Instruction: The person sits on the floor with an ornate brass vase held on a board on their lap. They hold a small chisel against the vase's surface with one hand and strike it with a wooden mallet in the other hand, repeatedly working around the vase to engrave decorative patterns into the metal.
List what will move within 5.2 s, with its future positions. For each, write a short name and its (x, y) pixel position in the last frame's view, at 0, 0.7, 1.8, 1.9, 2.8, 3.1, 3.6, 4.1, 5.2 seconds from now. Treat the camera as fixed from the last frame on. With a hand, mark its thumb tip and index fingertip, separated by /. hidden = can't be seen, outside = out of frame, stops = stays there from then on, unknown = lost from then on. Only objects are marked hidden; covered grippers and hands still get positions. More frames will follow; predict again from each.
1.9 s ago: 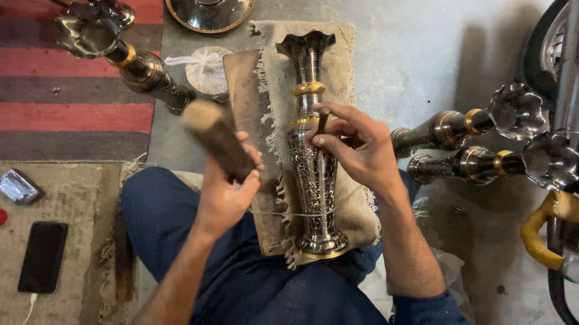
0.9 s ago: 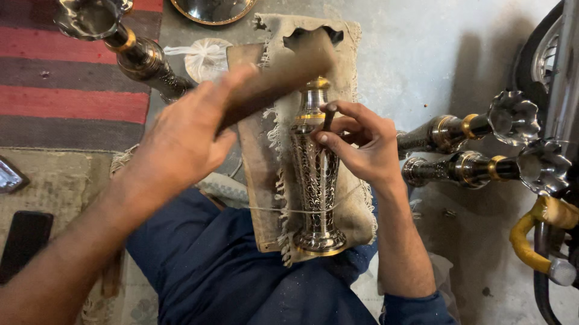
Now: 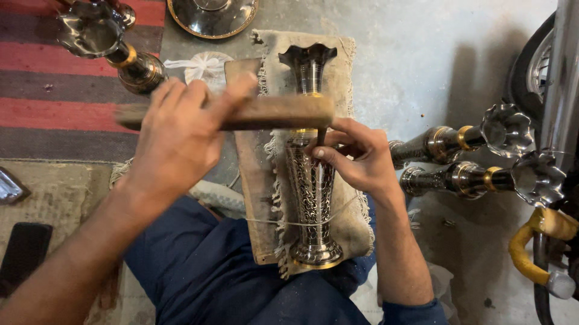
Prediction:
wooden mallet stick: (231, 114) (255, 90) (218, 142) (226, 132) (219, 132) (217, 138) (219, 123) (224, 133) (206, 150)
small metal chisel: (321, 137) (329, 131) (308, 142) (307, 143) (303, 146) (304, 148) (304, 145) (306, 146) (332, 140)
left hand: (217, 124)/(250, 78) (233, 123)/(252, 59) (244, 182)/(236, 142) (236, 175)/(228, 146) (201, 162)/(203, 114) (201, 143)/(221, 112) (204, 152)/(204, 101) (197, 139)/(225, 102) (208, 189)/(202, 150)
right hand: (319, 152)/(323, 119) (322, 146)/(327, 116) (308, 158)/(304, 127) (307, 158)/(305, 127) (302, 162)/(303, 130) (303, 162)/(304, 129) (304, 159)/(301, 130) (308, 158)/(306, 126) (327, 152)/(328, 127)

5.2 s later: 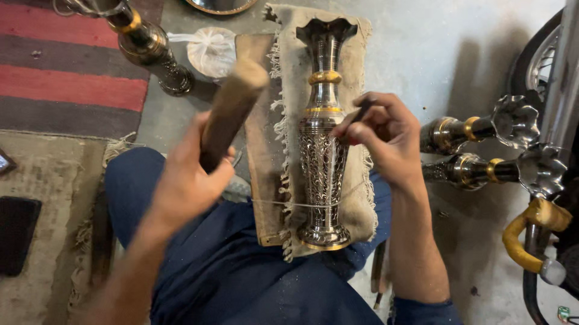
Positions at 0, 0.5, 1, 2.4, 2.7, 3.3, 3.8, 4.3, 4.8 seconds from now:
wooden mallet stick: (228, 117) (221, 135) (243, 135) (243, 108) (243, 122) (232, 95) (228, 143) (219, 178) (227, 183)
small metal chisel: (359, 115) (319, 130) (316, 132) (318, 130) (319, 129) (323, 125) (327, 122) (310, 155) (304, 162)
left hand: (228, 160)/(224, 118) (254, 177)/(245, 141) (227, 164)/(238, 114) (229, 149)/(232, 99) (221, 144)/(232, 94) (231, 142)/(215, 84) (209, 165)/(221, 117) (233, 211)/(216, 182) (242, 217)/(219, 187)
right hand: (353, 127)/(357, 101) (321, 146)/(317, 113) (319, 147)/(318, 112) (322, 146)/(317, 113) (324, 145)/(318, 112) (323, 140)/(322, 110) (332, 127)/(327, 101) (319, 170)/(306, 144) (315, 178)/(299, 151)

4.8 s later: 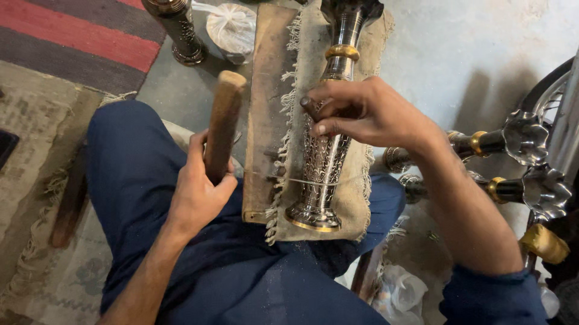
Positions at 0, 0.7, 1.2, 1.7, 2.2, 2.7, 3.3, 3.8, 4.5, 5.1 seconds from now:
wooden mallet stick: (223, 129) (253, 122) (246, 120) (250, 105) (242, 105) (228, 92) (192, 108) (219, 148) (216, 152) (187, 163)
small metal chisel: (311, 110) (312, 114) (315, 115) (319, 114) (316, 112) (317, 103) (303, 115) (382, 122) (414, 133) (368, 114)
left hand: (231, 171)/(213, 132) (234, 162)/(234, 105) (226, 146)/(221, 94) (229, 147)/(231, 94) (227, 138)/(219, 82) (231, 141)/(211, 81) (219, 139)/(193, 99) (209, 176)/(215, 139) (358, 222)/(372, 211) (256, 149)/(262, 131)
right hand: (320, 130)/(308, 99) (322, 135)/(307, 105) (326, 131)/(312, 106) (328, 131)/(311, 106) (328, 126)/(310, 104) (320, 120)/(312, 88) (315, 129)/(298, 103) (362, 129)/(386, 108) (408, 143)/(411, 132) (352, 125)/(372, 98)

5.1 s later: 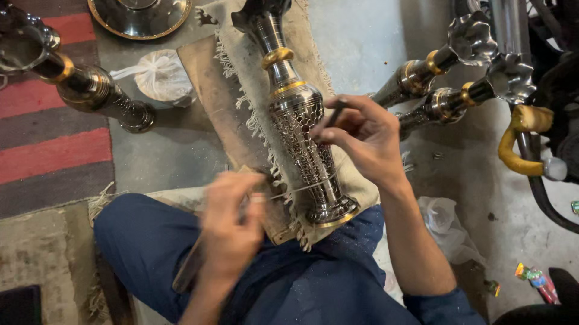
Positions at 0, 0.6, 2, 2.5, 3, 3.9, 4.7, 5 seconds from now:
wooden mallet stick: (206, 242) (189, 166) (230, 89) (240, 84) (232, 86) (216, 71) (240, 97) (240, 65)
small metal chisel: (334, 116) (312, 113) (314, 108) (317, 109) (317, 109) (320, 117) (321, 103) (320, 102)
left hand: (257, 199)/(253, 182) (212, 199)/(200, 176) (201, 105)/(226, 53) (214, 107)/(229, 45) (206, 99)/(238, 44) (207, 87)/(244, 35) (230, 146)/(223, 101) (223, 117)/(221, 50)
right hand: (326, 133)/(329, 102) (304, 128)/(311, 102) (306, 124)/(313, 94) (310, 123)/(315, 94) (310, 124)/(315, 94) (310, 130)/(323, 104) (314, 118)/(316, 89) (315, 117)/(318, 88)

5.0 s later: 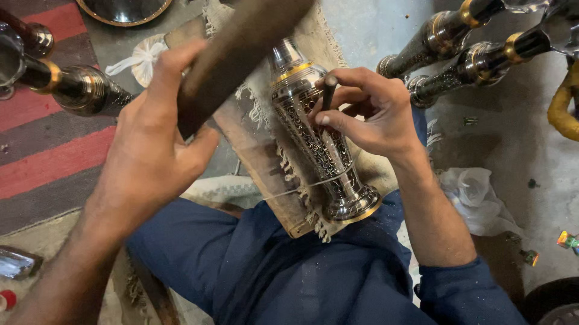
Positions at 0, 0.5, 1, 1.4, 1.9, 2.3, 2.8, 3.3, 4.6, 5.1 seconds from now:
wooden mallet stick: (226, 61) (238, 83) (238, 26) (241, 18) (251, 63) (255, 7) (240, 68) (173, 138) (220, 56) (248, 86)
small metal chisel: (327, 96) (328, 95) (332, 84) (335, 78) (339, 83) (347, 73) (385, 83) (325, 84) (327, 86) (330, 88)
left hand: (212, 132)/(196, 53) (193, 96)/(228, 46) (229, 94)/outside (234, 81)/outside (210, 93)/(247, 21) (221, 75)/outside (194, 104)/(225, 33) (258, 157)/(233, 128) (217, 127)/(224, 59) (216, 116)/(228, 39)
right hand: (323, 114)/(324, 79) (325, 110)/(326, 74) (331, 106)/(332, 67) (335, 102)/(334, 65) (336, 100)/(336, 65) (338, 93)/(346, 57) (370, 91)/(383, 63) (330, 104)/(318, 67) (333, 107)/(320, 66) (334, 108)/(322, 67)

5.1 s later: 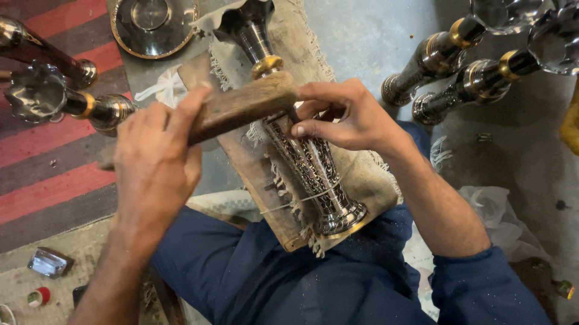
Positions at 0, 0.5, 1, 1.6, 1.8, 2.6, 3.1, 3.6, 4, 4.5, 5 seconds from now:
wooden mallet stick: (217, 116) (201, 101) (202, 97) (197, 120) (175, 112) (204, 157) (212, 144) (222, 146) (218, 142) (209, 143) (163, 154)
small metal chisel: (292, 115) (291, 114) (304, 105) (315, 104) (332, 91) (276, 124) (276, 124) (278, 124) (279, 123) (277, 120) (291, 110)
left hand: (194, 140)/(194, 80) (196, 144)/(177, 81) (195, 149)/(181, 84) (175, 146)/(195, 88) (199, 162)/(173, 112) (220, 196)/(197, 171) (209, 189)/(178, 136) (207, 186)/(193, 136) (208, 183)/(193, 134) (198, 179)/(174, 130) (212, 180)/(170, 141)
right hand: (298, 132)/(283, 97) (299, 131)/(282, 97) (306, 127)/(297, 92) (316, 121)/(315, 91) (324, 104)/(319, 76) (293, 138)/(268, 111) (292, 138)/(269, 111) (291, 136)/(269, 109) (291, 137)/(269, 110) (293, 137)/(271, 109) (299, 131)/(277, 98)

